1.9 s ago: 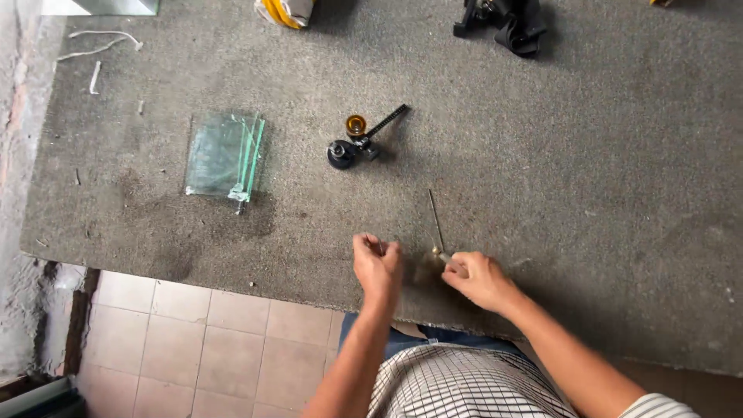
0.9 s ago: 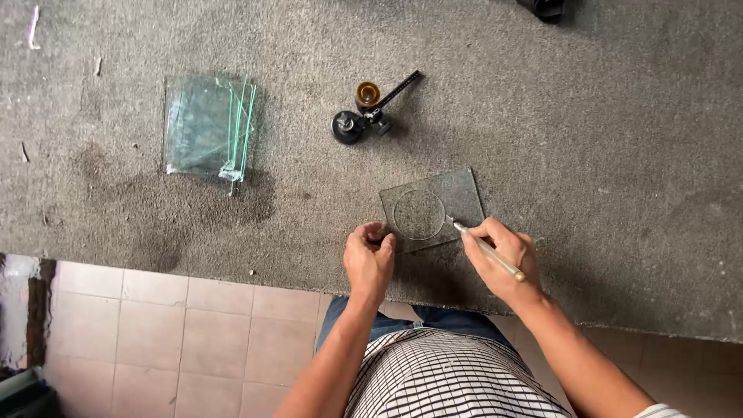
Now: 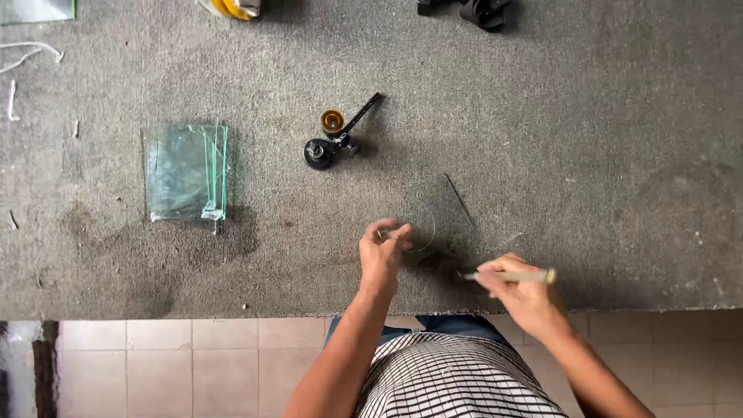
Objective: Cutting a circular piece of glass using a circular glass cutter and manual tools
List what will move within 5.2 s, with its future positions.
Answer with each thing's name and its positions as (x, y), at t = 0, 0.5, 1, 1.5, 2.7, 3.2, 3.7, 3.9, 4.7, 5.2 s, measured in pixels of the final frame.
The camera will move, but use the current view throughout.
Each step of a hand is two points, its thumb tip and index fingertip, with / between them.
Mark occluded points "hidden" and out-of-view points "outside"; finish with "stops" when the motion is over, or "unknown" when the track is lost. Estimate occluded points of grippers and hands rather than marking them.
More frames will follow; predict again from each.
clear glass piece cut into a disc: (414, 226) (407, 219) (417, 222) (433, 237) (416, 215) (416, 215) (416, 215) (416, 215) (425, 214) (422, 263)
pen-style glass cutter with brass end: (509, 276) (504, 264) (491, 258) (531, 231) (586, 255) (500, 274) (460, 276) (458, 275) (511, 294) (480, 370)
left hand: (410, 225)/(393, 225) (399, 219)/(399, 221) (410, 223)/(409, 224) (422, 234)/(422, 235) (420, 273)/(417, 280) (349, 248)/(337, 229) (348, 250)/(335, 232) (347, 250)/(335, 233) (412, 208)/(399, 185) (415, 257)/(414, 249)
right hand: (482, 277)/(482, 275) (504, 263)/(495, 273) (493, 264)/(479, 262) (522, 219)/(494, 235) (564, 249)/(550, 257) (472, 257)/(468, 271) (444, 257)/(447, 259) (442, 254)/(444, 262) (497, 291)/(485, 293) (484, 376)/(481, 373)

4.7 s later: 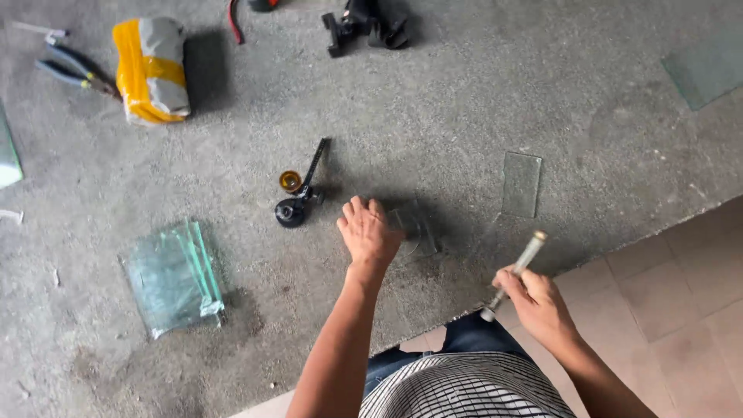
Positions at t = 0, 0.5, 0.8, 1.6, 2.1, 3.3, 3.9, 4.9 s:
clear glass piece cut into a disc: (409, 229) (423, 277) (470, 320) (559, 347) (548, 344) (546, 361) (550, 375) (455, 343)
pen-style glass cutter with brass end: (514, 274) (521, 359) (540, 393) outside outside (631, 399) outside (569, 364)
left hand: (394, 228)/(375, 212) (414, 273)/(410, 266) (465, 317)/(460, 309) (546, 347)/(531, 336) (526, 336)/(512, 336) (528, 359)/(520, 348) (564, 390)/(520, 335) (442, 332)/(443, 336)
right hand: (500, 276)/(491, 282) (521, 362)/(518, 360) (535, 392)/(527, 400) outside (624, 413)/(615, 417) (576, 363)/(578, 379) (558, 377)/(558, 400) (533, 342)/(534, 357)

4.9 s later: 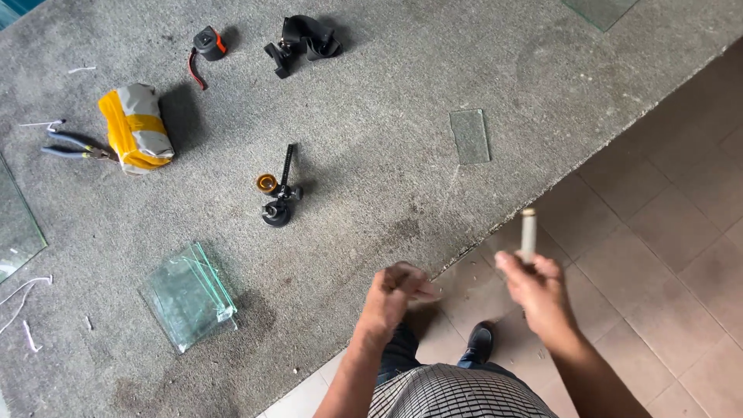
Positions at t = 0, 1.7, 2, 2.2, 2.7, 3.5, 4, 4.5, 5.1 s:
clear glass piece cut into a disc: (432, 276) (366, 185) (366, 185) (366, 185) (366, 185) (366, 185) (366, 185) (345, 194) (336, 201)
pen-style glass cutter with brass end: (526, 258) hidden hidden (554, 142) (613, 245) (496, 97) stops
black circle cutter with amber knob: (281, 193) (281, 193) (281, 193) (281, 193) (281, 193) (281, 193) (284, 194) (259, 213) (429, 178)
small rectangular glass offcut: (470, 137) hidden hidden (520, 134) (594, 230) hidden hidden hidden hidden
clear glass sheet with slanted edge: hidden (190, 306) (240, 313) (368, 250) (412, 183) stops
left hand: (423, 274)/(425, 278) (163, 340)/(160, 350) (214, 320)/(213, 331) (339, 257)/(333, 264) (392, 209)/(379, 209) (300, 206)/(254, 214) (297, 209)/(276, 203) (275, 219)/(269, 222) (430, 197)/(418, 179)

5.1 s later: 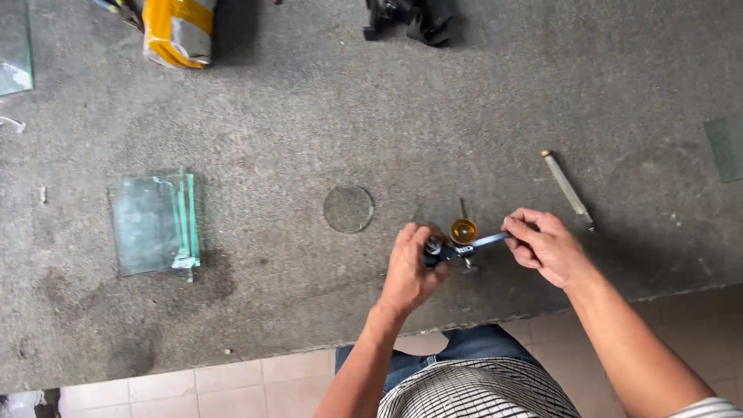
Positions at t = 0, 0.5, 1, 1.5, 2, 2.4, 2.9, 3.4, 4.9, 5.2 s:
black circle cutter with amber knob: (456, 247) (467, 236) (467, 239) (468, 236) (465, 236) (464, 238) (464, 241) (465, 241) (453, 237) (463, 235)
left hand: (446, 269)/(445, 244) (457, 257)/(432, 222) (461, 249)/(425, 222) (440, 252)/(442, 221) (450, 251)/(431, 227) (458, 253)/(423, 225) (460, 251)/(429, 223) (445, 252)/(435, 222) (448, 256)/(435, 226) (447, 262)/(423, 223)
right hand: (506, 219)/(506, 235) (507, 222)/(508, 231) (510, 231)/(512, 240) (511, 235)/(511, 239) (510, 237)/(511, 242) (511, 242)/(511, 245) (513, 239)/(513, 242) (510, 236)/(510, 240) (429, 220)/(449, 231) (472, 193)/(484, 194)

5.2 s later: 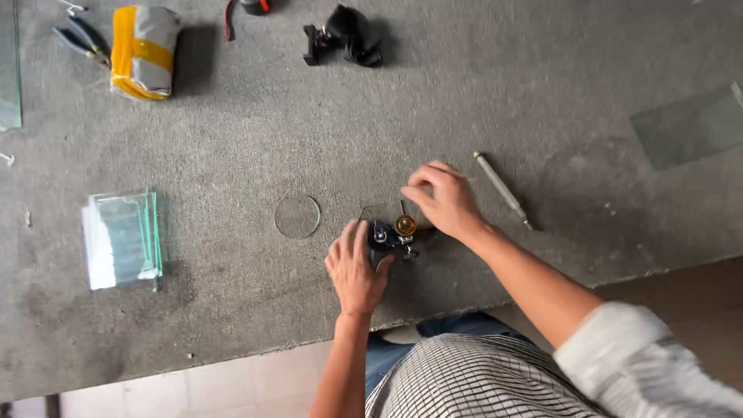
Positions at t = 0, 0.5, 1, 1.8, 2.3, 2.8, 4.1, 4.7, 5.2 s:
black circle cutter with amber knob: (398, 236) (403, 228) (389, 251) (341, 287) (346, 275) (346, 234) (406, 246) (431, 259) (399, 252)
left hand: (392, 263)/(364, 228) (350, 257)/(286, 215) (348, 260)/(282, 213) (436, 313)/(432, 272) (450, 294)/(423, 262) (395, 301)/(378, 263) (363, 288)/(362, 262) (360, 257)/(351, 225) (388, 253)/(386, 231)
right hand: (402, 196)/(415, 196) (433, 231)/(438, 228) (411, 285)/(418, 292) (374, 286)/(335, 267) (366, 281)/(326, 247) (350, 226)/(344, 182) (413, 254)/(451, 240) (378, 229)/(383, 222) (375, 242)/(382, 230)

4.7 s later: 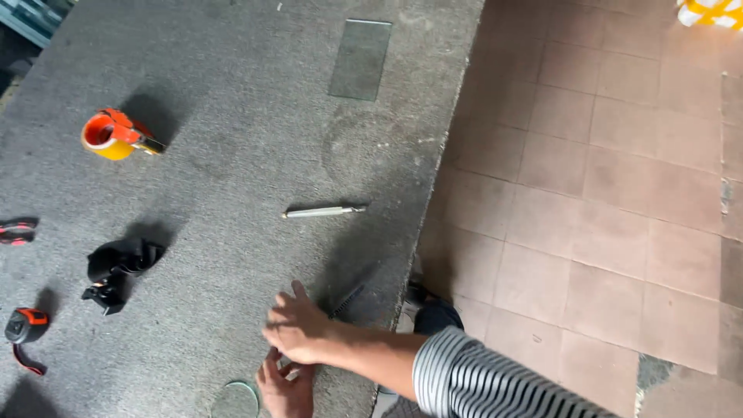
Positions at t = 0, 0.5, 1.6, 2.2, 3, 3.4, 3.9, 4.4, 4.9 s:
pen-style glass cutter with brass end: (324, 211) (324, 211) (324, 211) (324, 211) (338, 313) (329, 312) (330, 332) (314, 320) (339, 314)
black circle cutter with amber knob: (325, 319) (293, 350) (304, 349) (263, 370) outside outside stops
left hand: (312, 364)/(280, 355) (312, 343)/(293, 334) (316, 345)/(290, 334) (311, 354)/(295, 363) outside outside outside outside outside
right hand: (278, 347)/(279, 336) (299, 347)/(293, 335) (313, 335)/(303, 321) (294, 265)/(294, 248) (352, 311)/(354, 306) (339, 311)/(340, 305) (347, 329)/(344, 324) (332, 327)/(335, 318) (329, 339)/(329, 337)

